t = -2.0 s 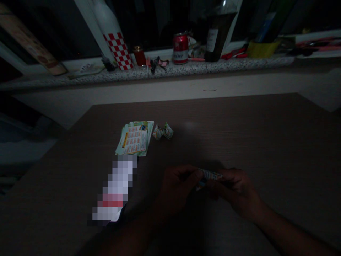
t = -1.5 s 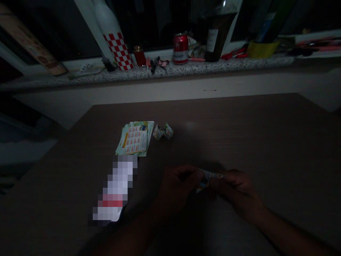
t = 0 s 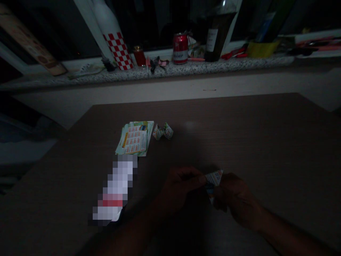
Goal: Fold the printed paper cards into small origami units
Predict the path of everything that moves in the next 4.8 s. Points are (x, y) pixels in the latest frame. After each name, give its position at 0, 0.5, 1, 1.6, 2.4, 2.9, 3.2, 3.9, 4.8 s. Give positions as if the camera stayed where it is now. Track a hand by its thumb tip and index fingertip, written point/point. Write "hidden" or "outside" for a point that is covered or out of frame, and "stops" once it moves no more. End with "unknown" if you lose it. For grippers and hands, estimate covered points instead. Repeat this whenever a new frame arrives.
folded printed paper card: (213, 182) (212, 181) (212, 180) (209, 177) (201, 173) (201, 176) (201, 175) (204, 181) (206, 190)
left hand: (208, 179)/(207, 186) (207, 177)/(206, 184) (208, 177)/(206, 184) (204, 174)/(202, 181) (208, 180)/(209, 187) (209, 183)/(204, 195) (208, 182)/(205, 192) (203, 185)/(206, 181) (209, 195)/(207, 196)
right hand: (215, 189)/(219, 214) (211, 192)/(223, 216) (211, 191)/(227, 211) (207, 194)/(222, 207) (210, 181)/(213, 197) (211, 185)/(222, 203) (211, 183)/(214, 194) (214, 187)/(211, 183) (211, 194)/(212, 201)

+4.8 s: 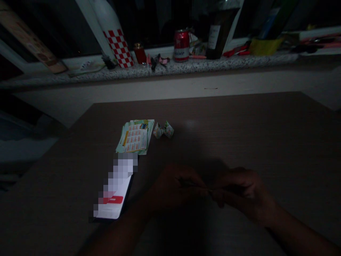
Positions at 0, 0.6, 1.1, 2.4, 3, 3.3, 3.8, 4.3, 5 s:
folded printed paper card: (207, 188) (203, 183) (205, 179) (205, 169) (202, 168) (204, 168) (212, 171) (213, 179) (209, 177)
left hand: (209, 193)/(207, 195) (210, 192)/(207, 187) (207, 187)/(205, 178) (200, 168)/(201, 164) (203, 173)/(213, 162) (203, 175)/(211, 163) (208, 183)/(214, 166) (208, 178)/(210, 173) (205, 173)/(202, 174)
right hand: (212, 193)/(212, 199) (213, 183)/(214, 190) (215, 177)/(218, 182) (211, 178)/(206, 174) (208, 175)/(205, 170) (211, 172)/(206, 164) (213, 172)/(210, 164) (209, 177)/(210, 166) (208, 179)/(214, 171)

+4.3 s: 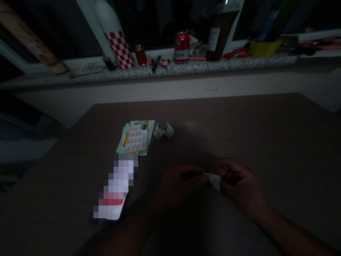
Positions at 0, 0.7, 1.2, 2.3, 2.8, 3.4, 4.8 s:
folded printed paper card: (214, 180) (210, 178) (209, 170) (206, 176) (205, 172) (206, 180) (207, 174)
left hand: (208, 179)/(210, 175) (205, 174)/(203, 175) (206, 179)/(204, 164) (208, 183)/(206, 174) (202, 171)/(200, 169) (204, 173)/(205, 183) (201, 172)/(199, 168)
right hand: (210, 178)/(211, 167) (209, 180)/(215, 172) (210, 181)/(205, 176) (210, 183)/(210, 177) (206, 179)/(203, 177) (209, 180)/(205, 180) (211, 182)/(208, 171)

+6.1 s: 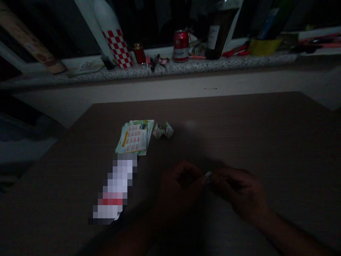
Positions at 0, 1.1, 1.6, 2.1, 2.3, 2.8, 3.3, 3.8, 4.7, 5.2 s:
folded printed paper card: (208, 177) (209, 184) (207, 184) (210, 179) (209, 176) (206, 188) (206, 176) (207, 176) (209, 187) (210, 193)
left hand: (205, 179)/(200, 178) (207, 175)/(209, 200) (205, 172)/(201, 189) (208, 173)/(207, 194) (208, 173)/(209, 197) (209, 180)/(199, 199) (206, 176)/(204, 197) (201, 170)/(198, 192) (207, 181)/(208, 195) (208, 178)/(209, 199)
right hand: (210, 178)/(207, 186) (212, 175)/(215, 196) (208, 173)/(219, 200) (208, 179)/(218, 201) (210, 176)/(214, 198) (208, 189)/(220, 209) (209, 178)/(213, 200) (208, 182)/(211, 196) (208, 183)/(213, 201) (208, 185)/(212, 205)

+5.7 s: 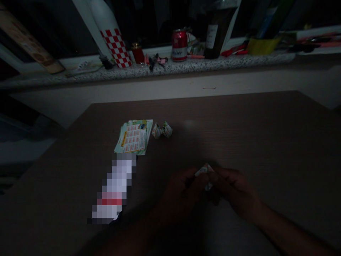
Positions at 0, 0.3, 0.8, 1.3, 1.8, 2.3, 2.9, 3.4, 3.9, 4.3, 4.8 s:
folded printed paper card: (207, 176) (207, 176) (206, 188) (197, 175) (204, 176) (205, 178) (206, 182) (208, 174) (214, 169) (222, 175) (216, 181)
left hand: (207, 175)/(212, 191) (208, 175)/(212, 191) (203, 173)/(201, 189) (194, 165)/(194, 177) (199, 175)/(200, 172) (204, 177)/(206, 180) (201, 176)/(202, 180) (194, 171)/(196, 173) (202, 182)/(203, 183) (220, 204)/(223, 205) (213, 184)/(210, 185)
right hand: (208, 174)/(207, 191) (209, 176)/(207, 196) (207, 178)/(208, 196) (204, 189)/(201, 174) (208, 176)/(205, 176) (207, 176)/(207, 182) (206, 175)/(206, 180) (216, 161)/(213, 162) (224, 154)/(223, 158) (224, 155)/(225, 158) (218, 165)/(217, 165)

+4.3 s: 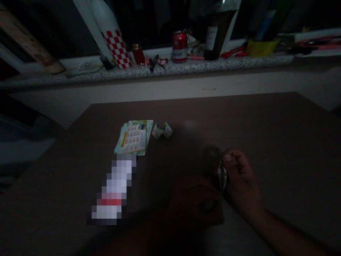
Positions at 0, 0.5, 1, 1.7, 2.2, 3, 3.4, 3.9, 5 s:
folded printed paper card: (222, 176) (216, 181) (203, 176) (209, 184) (211, 190) (202, 176) (205, 180) (205, 178) (204, 174)
left hand: (220, 204)/(223, 204) (213, 184)/(210, 185) (202, 170)/(201, 174) (210, 179)/(208, 183) (212, 183)/(209, 186) (201, 180)/(201, 174) (204, 183)/(204, 186) (203, 182)/(203, 180) (198, 176)/(199, 174)
right hand: (224, 155)/(225, 159) (218, 165)/(217, 165) (209, 174)/(214, 188) (211, 179)/(220, 199) (213, 175)/(224, 201) (211, 181)/(208, 180) (209, 183)/(208, 184) (208, 181)/(206, 183) (213, 175)/(204, 176)

